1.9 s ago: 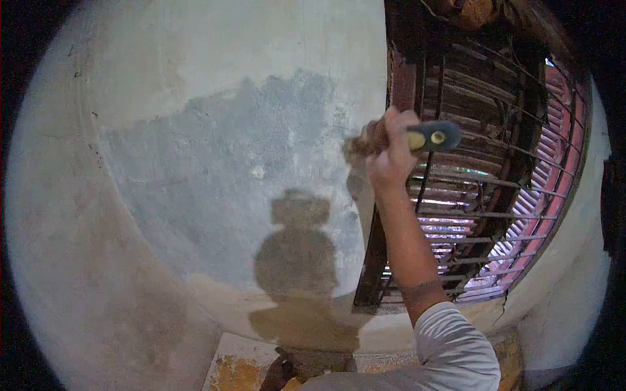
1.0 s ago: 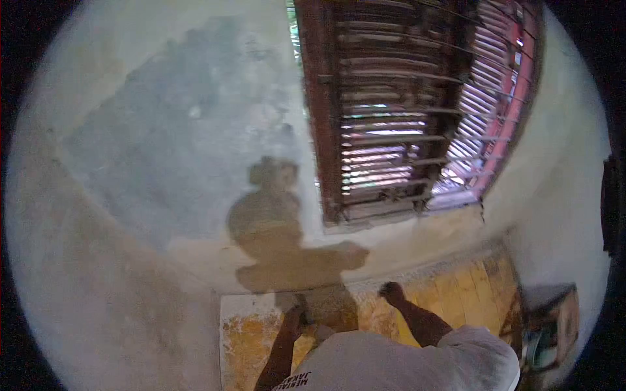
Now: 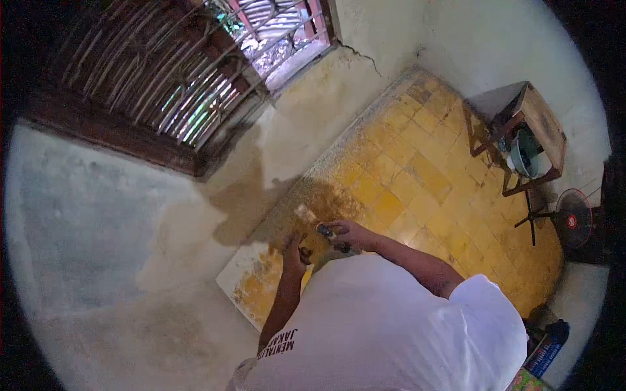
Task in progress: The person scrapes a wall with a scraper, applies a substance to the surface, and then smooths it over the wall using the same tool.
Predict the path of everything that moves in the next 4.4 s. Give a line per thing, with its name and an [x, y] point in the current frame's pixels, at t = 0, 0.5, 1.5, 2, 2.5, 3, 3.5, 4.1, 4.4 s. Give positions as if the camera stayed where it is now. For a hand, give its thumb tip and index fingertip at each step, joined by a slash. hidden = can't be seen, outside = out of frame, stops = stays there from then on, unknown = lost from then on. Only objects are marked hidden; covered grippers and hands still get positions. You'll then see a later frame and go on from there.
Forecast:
metal scraper with black and yellow handle: [316, 224] [370, 179] [436, 83] [430, 40] [420, 21] [416, 9] outside outside hidden
small rolled piece of sandpaper: [303, 253] [339, 149] [381, 75] outside outside outside outside outside outside
left hand: [299, 232]/[302, 233] [353, 148]/[354, 150] [387, 70]/[385, 76] outside outside outside outside outside outside
right hand: [334, 239]/[329, 227] [381, 196]/[377, 188] [434, 80]/[435, 85] [427, 36]/[427, 41] [419, 18]/[418, 22] [419, 13]/[415, 10] outside unknown

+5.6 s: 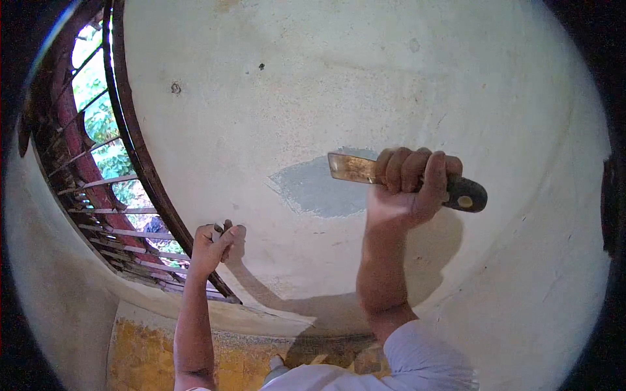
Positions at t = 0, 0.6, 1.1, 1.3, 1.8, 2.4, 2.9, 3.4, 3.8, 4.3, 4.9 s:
metal scraper with black and yellow handle: [406, 180] [393, 179] [416, 188] [427, 198] [409, 182] [403, 183] [380, 174] [418, 200] [388, 182] [399, 190] [389, 184]
right hand: [464, 171]/[448, 193] [455, 165]/[432, 190] [456, 167]/[446, 185] [477, 192]/[459, 200] [461, 164]/[439, 183] [450, 161]/[432, 189] [430, 150]/[417, 180] [460, 179]/[439, 200] [427, 155]/[408, 184] [432, 174]/[419, 194] [437, 170]/[419, 192]

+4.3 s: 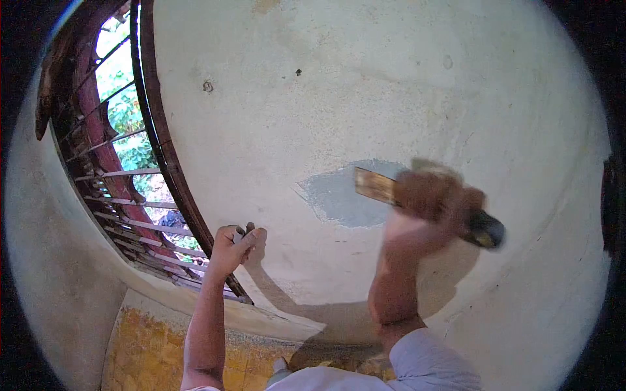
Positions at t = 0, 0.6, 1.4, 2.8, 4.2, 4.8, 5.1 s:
metal scraper with black and yellow handle: [427, 205] [419, 200] [437, 212] [420, 217] [386, 196] [379, 206] [383, 209]
right hand: [460, 193]/[446, 211] [466, 189]/[446, 209] [475, 190]/[455, 215] [454, 193]/[441, 217] [428, 178]/[417, 204] [424, 191]/[412, 215] [433, 201]/[420, 219]

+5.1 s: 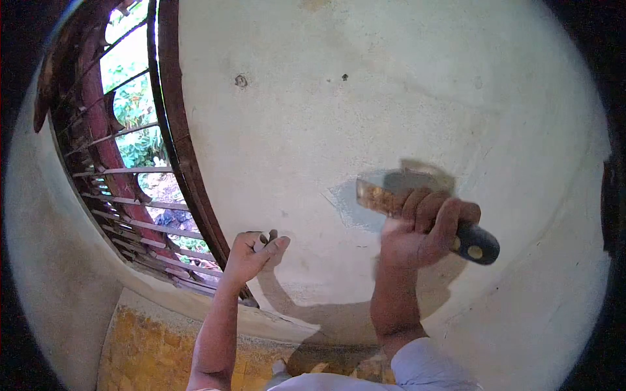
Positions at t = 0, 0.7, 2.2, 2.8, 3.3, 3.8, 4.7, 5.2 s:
metal scraper with black and yellow handle: [426, 218] [437, 227] [424, 227] [431, 215] [428, 227] [401, 221] stops
small rolled piece of sandpaper: [262, 240] [262, 241] [225, 245] stops
left hand: [277, 244]/[271, 254] [278, 242]/[269, 254] [243, 246]/[239, 255] stops
right hand: [473, 212]/[458, 227] [468, 212]/[457, 224] [489, 247]/[460, 253] [498, 226]/[468, 238] [489, 232]/[460, 242] [470, 229]/[444, 232] [469, 232]/[440, 229] [469, 252]/[445, 245]

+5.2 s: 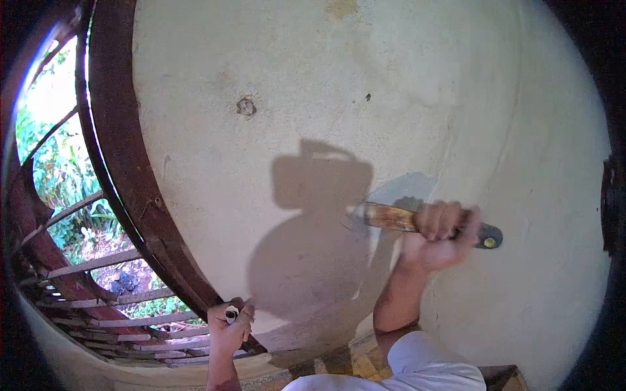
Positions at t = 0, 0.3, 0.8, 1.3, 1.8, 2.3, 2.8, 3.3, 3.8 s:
metal scraper with black and yellow handle: [432, 225] [438, 226] [449, 223] [442, 212] [462, 227] [451, 225] [430, 225] [451, 230] [455, 235]
small rolled piece of sandpaper: [231, 314] [232, 312] [276, 350] outside outside outside stops
left hand: [251, 307]/[250, 319] [253, 301]/[254, 315] [284, 342]/[285, 352] [272, 389]/outside [266, 389]/outside [276, 388]/outside stops
right hand: [490, 226]/[476, 229] [484, 221]/[466, 229] [481, 212]/[465, 219] [455, 195]/[444, 210] [484, 212]/[469, 224] [476, 213]/[461, 225] [444, 213]/[438, 222] [461, 211]/[449, 223] [451, 225]/[442, 232]

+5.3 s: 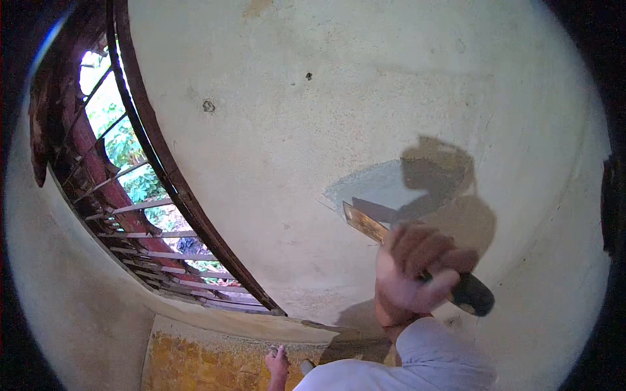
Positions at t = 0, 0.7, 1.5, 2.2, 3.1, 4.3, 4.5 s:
metal scraper with black and yellow handle: [416, 254] [428, 232] [424, 220] [387, 221] [406, 238] [410, 238] [400, 234]
right hand: [427, 268]/[424, 263] [457, 234]/[442, 235] [430, 208]/[421, 220] [375, 199]/[376, 214] [428, 221]/[420, 235] [416, 241]/[412, 243] [402, 234]/[405, 240]

